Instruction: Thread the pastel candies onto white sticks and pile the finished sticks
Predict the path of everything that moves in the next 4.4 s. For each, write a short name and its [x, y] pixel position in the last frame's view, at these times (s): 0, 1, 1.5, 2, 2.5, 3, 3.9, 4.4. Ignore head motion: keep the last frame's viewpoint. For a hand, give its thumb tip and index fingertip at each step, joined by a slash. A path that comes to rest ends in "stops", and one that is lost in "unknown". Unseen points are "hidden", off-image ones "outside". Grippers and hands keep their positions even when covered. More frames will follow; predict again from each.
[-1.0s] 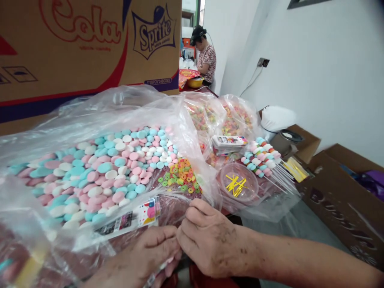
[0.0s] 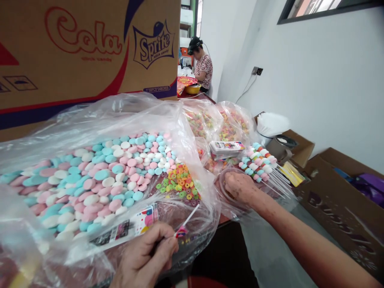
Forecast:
wrapped candy skewer: [171, 242] [161, 259] [175, 254] [172, 252] [168, 252] [150, 287] outside outside
gold twist tie: hidden [238, 178] [181, 229] [177, 227] hidden hidden hidden hidden
left hand: [177, 233]/[173, 254] [175, 229]/[170, 242] [183, 232]/[180, 243] [179, 226]/[176, 231] [182, 224]/[180, 229] [176, 280]/[181, 287] outside [185, 276]/[180, 286]
right hand: [230, 182]/[229, 185] [243, 171]/[241, 173] [181, 220]/[186, 219] [182, 223]/[184, 216] [183, 240]/[177, 233] [183, 278]/[179, 276] outside unknown

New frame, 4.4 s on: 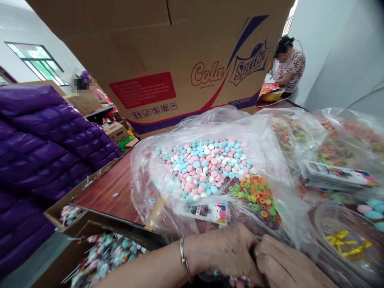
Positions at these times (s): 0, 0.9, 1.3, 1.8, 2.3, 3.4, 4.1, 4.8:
wrapped candy skewer: [225, 278] [252, 214] [243, 217] [229, 256] [219, 218] hidden hidden hidden
clear printed candy wrapper: [209, 212] [209, 212] [209, 212] [209, 212] [209, 212] [209, 212] [215, 211] [240, 213]
left hand: [261, 280]/[257, 283] [231, 192]/[253, 216] [219, 183]/[244, 221] [231, 228]/[241, 260] [220, 217]/[223, 222] unknown

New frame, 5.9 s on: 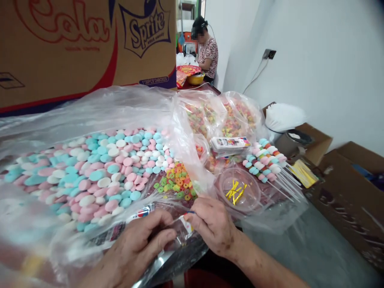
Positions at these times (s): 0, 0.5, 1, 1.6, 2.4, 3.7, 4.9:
clear printed candy wrapper: [173, 240] [170, 232] [167, 225] [149, 238] [148, 247] [137, 281] outside
pastel candy skewer: hidden hidden [272, 170] [205, 203] [195, 217] [179, 242] [162, 268]
right hand: [188, 215]/[199, 229] [285, 174]/[283, 169] [287, 176]/[285, 179] [245, 206]/[235, 199] [237, 209]/[226, 208] [210, 214]/[211, 219] [188, 231]/[193, 232]

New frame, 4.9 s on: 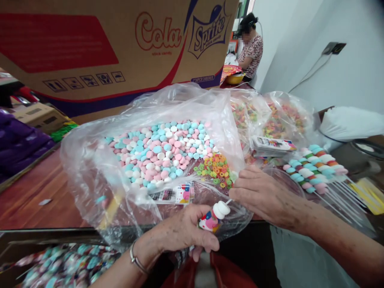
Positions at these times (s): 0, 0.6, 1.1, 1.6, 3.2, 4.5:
clear printed candy wrapper: [197, 234] [198, 236] [196, 233] [199, 235] [185, 238] [203, 229]
pastel candy skewer: [209, 222] [209, 224] [204, 225] [202, 232] [188, 234] [204, 228]
left hand: [221, 250]/[217, 234] [226, 249]/[221, 232] [223, 242]/[214, 222] [227, 236]/[220, 214] [205, 208]/[207, 214] [222, 217]/[216, 225]
right hand: [236, 198]/[236, 204] [233, 201]/[234, 207] [229, 206]/[232, 211] [217, 217]/[221, 221] [204, 208]/[200, 204] [221, 217]/[220, 215]

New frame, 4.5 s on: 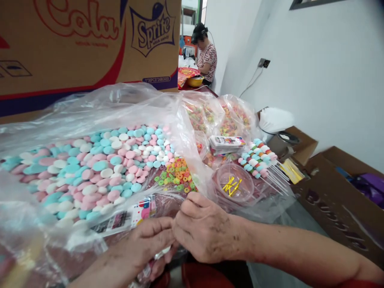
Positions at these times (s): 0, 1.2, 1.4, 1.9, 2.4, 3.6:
clear printed candy wrapper: [157, 259] [156, 245] [157, 246] [169, 250] [163, 252] hidden
pastel candy skewer: [160, 257] [158, 241] [158, 241] [171, 245] [164, 248] hidden
gold twist tie: hidden hidden [235, 173] [187, 209] [174, 212] hidden
left hand: [180, 235]/[175, 246] [172, 214]/[168, 228] [173, 215]/[170, 226] [182, 214]/[182, 228] [176, 213]/[171, 216] [163, 212]/[175, 206]
right hand: [178, 237]/[180, 233] [236, 178]/[233, 179] [237, 176]/[233, 177] [193, 199]/[191, 207] [178, 214]/[181, 226] [181, 197]/[179, 204]

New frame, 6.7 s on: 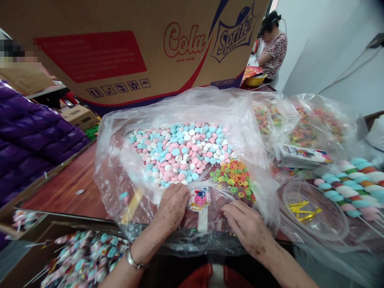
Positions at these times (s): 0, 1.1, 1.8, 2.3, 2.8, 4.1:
clear printed candy wrapper: [193, 198] [238, 219] [233, 213] [229, 208] [226, 204] [216, 218]
pastel candy skewer: hidden hidden hidden [368, 185] [343, 193] [257, 217]
left hand: [188, 192]/[189, 201] [228, 214]/[221, 227] unknown
right hand: [230, 212]/[221, 213] [244, 217]/[245, 225] [244, 214]/[244, 223] [369, 204]/[356, 196] [378, 213]/[369, 215] [310, 220]/[292, 214]

